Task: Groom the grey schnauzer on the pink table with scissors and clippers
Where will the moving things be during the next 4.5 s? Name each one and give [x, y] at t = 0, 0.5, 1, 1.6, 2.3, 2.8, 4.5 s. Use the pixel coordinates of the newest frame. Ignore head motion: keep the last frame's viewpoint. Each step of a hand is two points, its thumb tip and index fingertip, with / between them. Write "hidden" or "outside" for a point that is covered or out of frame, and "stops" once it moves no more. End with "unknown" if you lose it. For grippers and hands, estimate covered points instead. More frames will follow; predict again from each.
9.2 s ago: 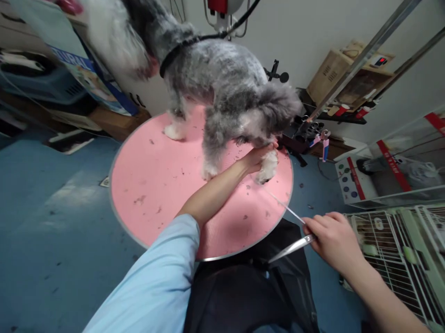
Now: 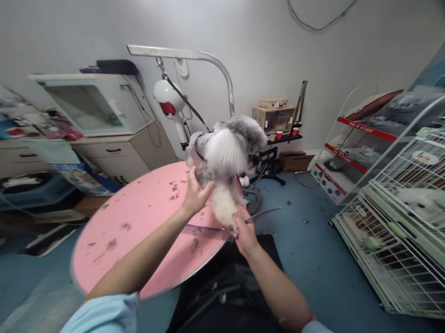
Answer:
grey schnauzer dog: [222, 159] [218, 156] [216, 155] [218, 152] [221, 151] [218, 148] hidden
curved silver grooming scissors: [257, 216] [253, 229] [231, 208] [236, 209] [255, 211] [260, 214] [223, 251]
left hand: [218, 184]/[209, 172] [231, 211]/[231, 207] [223, 217]/[222, 213] [224, 218]/[223, 218] [231, 219]/[243, 218] [237, 218]/[245, 219] unknown
right hand: [231, 213]/[233, 206] [236, 246]/[241, 230] [231, 214]/[222, 202] [258, 212]/[247, 212] [276, 214]/[270, 215] [286, 211]/[279, 216] [197, 272]/[202, 270]

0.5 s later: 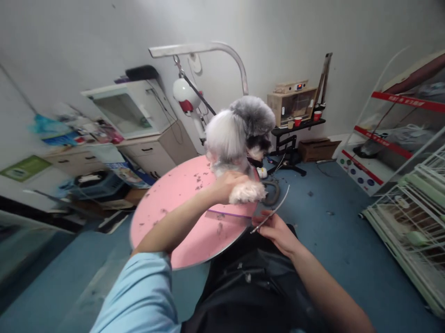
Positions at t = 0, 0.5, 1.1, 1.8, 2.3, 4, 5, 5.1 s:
grey schnauzer dog: [235, 143] [234, 142] [236, 139] [238, 138] [236, 136] hidden [229, 130] [229, 130]
curved silver grooming scissors: [271, 214] [250, 194] [254, 195] [273, 196] [279, 199] [243, 233] [233, 220] [231, 218]
left hand: [250, 195]/[250, 192] [243, 200]/[242, 197] [244, 201]/[243, 201] [250, 203]/[262, 203] [256, 202]/[264, 203] unknown
right hand: [256, 228]/[260, 215] [250, 199]/[241, 188] [276, 198]/[265, 197] [295, 199]/[289, 200] [306, 196]/[298, 201] [222, 248]/[226, 247] [238, 232]/[228, 224] [238, 230]/[227, 221]

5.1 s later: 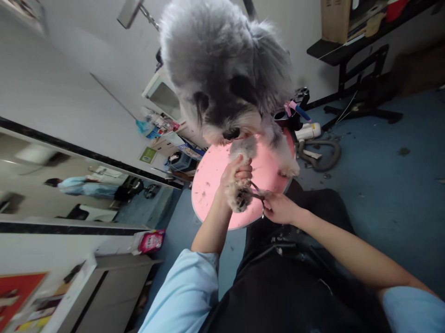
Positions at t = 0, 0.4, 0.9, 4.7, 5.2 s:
grey schnauzer dog: [231, 88] [233, 88] [230, 88] [196, 130] [195, 132]
curved silver grooming scissors: [257, 193] [262, 192] [260, 189] [279, 181] [275, 167]
left hand: [241, 157]/[245, 160] [244, 157]/[242, 163] [245, 157]/[244, 163] [250, 135]/[245, 144] [248, 123]/[252, 134]
right hand: [265, 206]/[253, 196] [274, 200]/[266, 196] [272, 201]/[264, 199] [265, 188]/[267, 187] [271, 184]/[271, 174]

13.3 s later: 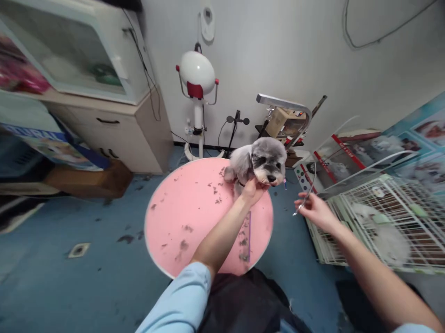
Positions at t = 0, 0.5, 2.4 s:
curved silver grooming scissors: [308, 192] [280, 154] [265, 217]
left hand: [264, 171]/[261, 173] [267, 172]/[266, 175] [250, 175]/[251, 177]
right hand: [296, 207]/[296, 199] [308, 146]/[309, 152] [260, 230]/[265, 237]

